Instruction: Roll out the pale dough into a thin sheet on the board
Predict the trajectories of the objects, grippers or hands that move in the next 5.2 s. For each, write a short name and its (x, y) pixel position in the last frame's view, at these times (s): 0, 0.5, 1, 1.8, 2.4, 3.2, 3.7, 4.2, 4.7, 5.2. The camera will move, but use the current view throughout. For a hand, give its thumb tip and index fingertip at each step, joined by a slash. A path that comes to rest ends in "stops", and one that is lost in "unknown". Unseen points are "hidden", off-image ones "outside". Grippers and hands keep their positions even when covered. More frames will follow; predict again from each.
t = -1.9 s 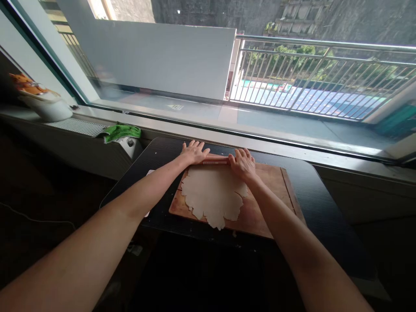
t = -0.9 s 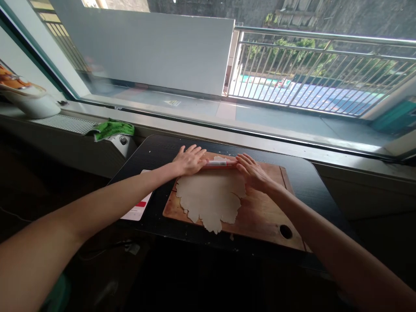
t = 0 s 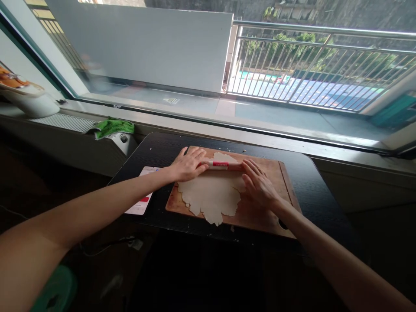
wooden rolling pin with red label: (222, 166) (214, 166) (216, 170) (218, 170) (220, 177) (219, 177) (220, 172) (221, 169) stops
left hand: (206, 164)/(205, 152) (222, 160)/(218, 153) (222, 166)/(218, 156) (223, 165)/(220, 154) (199, 161)/(198, 151) (203, 163)/(203, 151) (203, 156)/(202, 146) (203, 152)/(202, 143) (201, 150)/(202, 141) (201, 147)/(202, 138)
right hand: (242, 172)/(237, 162) (233, 156)/(234, 149) (233, 169)/(235, 163) (233, 171)/(234, 164) (235, 171)/(234, 170) (222, 160)/(225, 151) (224, 156)/(225, 149) (224, 150)/(225, 145) (225, 149)/(226, 143) (227, 148)/(226, 142)

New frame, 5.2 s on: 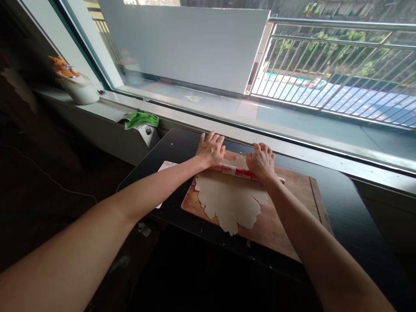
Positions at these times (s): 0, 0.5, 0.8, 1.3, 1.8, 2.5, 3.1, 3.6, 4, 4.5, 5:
wooden rolling pin with red label: (241, 172) (241, 174) (238, 172) (239, 169) (235, 166) (235, 166) (235, 168) (235, 172) (234, 175) (237, 172) (238, 169)
left hand: (224, 149)/(225, 140) (225, 153)/(224, 146) (225, 154)/(226, 150) (229, 160)/(229, 149) (227, 153)/(223, 142) (226, 152)/(222, 141) (227, 153)/(224, 142) (227, 156)/(224, 146) (226, 159)/(225, 148) (226, 157)/(225, 148) (227, 153)/(224, 144)
right hand: (251, 153)/(250, 147) (253, 155)/(250, 151) (257, 164)/(253, 163) (258, 162)/(255, 162) (256, 160)/(256, 159) (256, 160)/(255, 158) (255, 163)/(253, 161) (253, 168)/(253, 165) (254, 172)/(254, 166) (254, 172)/(257, 163) (254, 171)/(259, 163)

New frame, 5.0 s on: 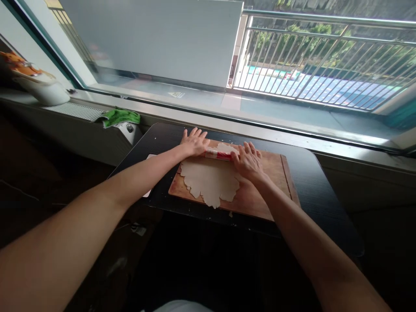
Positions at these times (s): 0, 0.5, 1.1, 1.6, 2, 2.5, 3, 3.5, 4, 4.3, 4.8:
wooden rolling pin with red label: (220, 155) (218, 166) (222, 156) (223, 151) (224, 150) (222, 149) (222, 148) (223, 148) (224, 148) (224, 149) (219, 167)
left hand: (208, 142)/(205, 134) (205, 157)/(204, 146) (218, 145)/(214, 137) (219, 139)/(215, 133) (218, 136)/(214, 133) (216, 130)/(213, 127) (215, 127)/(212, 126) (214, 123)/(210, 124) (214, 123)/(208, 123) (213, 131)/(206, 128) (204, 159)/(203, 150)
right hand: (233, 154)/(238, 148) (237, 164)/(236, 158) (230, 147)/(231, 144) (231, 140)/(233, 139) (232, 140)/(233, 139) (231, 136)/(233, 134) (230, 137)/(233, 134) (232, 133)/(234, 132) (234, 130)/(237, 131) (233, 136)/(237, 135) (237, 169)/(235, 163)

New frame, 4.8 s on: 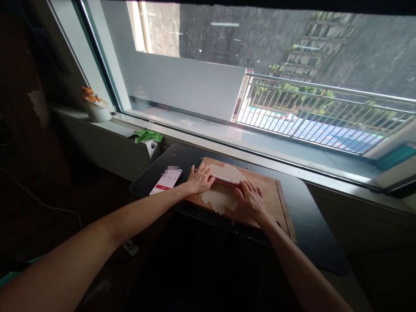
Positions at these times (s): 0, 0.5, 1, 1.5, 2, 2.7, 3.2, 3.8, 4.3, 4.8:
wooden rolling pin with red label: (225, 183) (223, 190) (224, 185) (221, 196) (223, 187) (223, 184) (223, 192) (224, 180) (224, 181) (223, 185)
left hand: (213, 174)/(213, 168) (222, 176)/(223, 171) (222, 166)/(223, 161) (221, 186)/(222, 179) (224, 176)/(222, 172) (222, 170)/(218, 167) (224, 189)/(222, 180) (223, 163)/(220, 161) (220, 164)/(218, 162) (221, 180)/(220, 175)
right hand: (239, 186)/(238, 182) (237, 177)/(236, 173) (238, 170)/(236, 166) (236, 187)/(235, 182) (237, 176)/(235, 174) (239, 173)/(238, 171) (238, 187)/(238, 181) (239, 167)/(240, 167) (240, 168)/(239, 168) (239, 179)/(238, 180)

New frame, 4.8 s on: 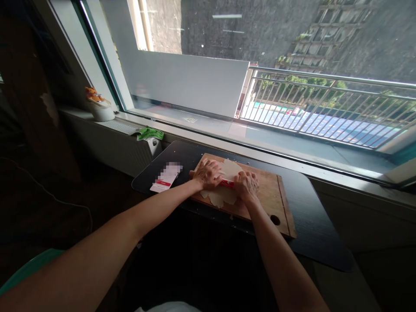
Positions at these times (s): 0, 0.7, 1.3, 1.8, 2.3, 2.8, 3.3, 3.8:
wooden rolling pin with red label: (223, 181) (227, 171) (227, 171) (225, 177) (227, 169) (227, 169) (226, 178) (226, 172)
left hand: (221, 176)/(220, 171) (224, 163)/(222, 163) (224, 162)/(221, 157) (222, 172)/(222, 164) (224, 153)/(223, 148) (223, 157)/(219, 152) (221, 171)/(219, 165) (224, 159)/(220, 158)
right hand: (238, 175)/(238, 176) (239, 166)/(239, 165) (240, 165)/(240, 164) (239, 174)/(239, 175) (240, 159)/(241, 159) (240, 161)/(240, 162) (239, 175)/(239, 176) (241, 165)/(239, 167)

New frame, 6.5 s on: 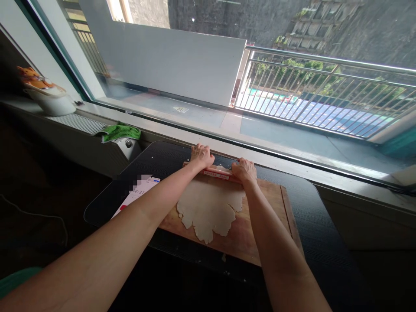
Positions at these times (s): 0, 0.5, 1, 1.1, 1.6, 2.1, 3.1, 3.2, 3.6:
wooden rolling pin with red label: (219, 174) (218, 182) (218, 186) (218, 184) (219, 173) (219, 173) (218, 181) (218, 177) (219, 171)
left hand: (212, 155)/(208, 152) (210, 167)/(207, 167) (209, 174)/(207, 174) (210, 171)/(207, 171) (212, 152)/(210, 150) (211, 155)/(208, 151) (210, 166)/(206, 168) (211, 162)/(208, 161) (211, 153)/(209, 150)
right hand: (236, 163)/(238, 162) (236, 176)/(236, 176) (235, 183)/(237, 181) (235, 180)/(237, 178) (236, 161)/(238, 160) (236, 163)/(238, 162) (235, 176)/(233, 176) (235, 171)/(233, 172) (236, 160)/(236, 159)

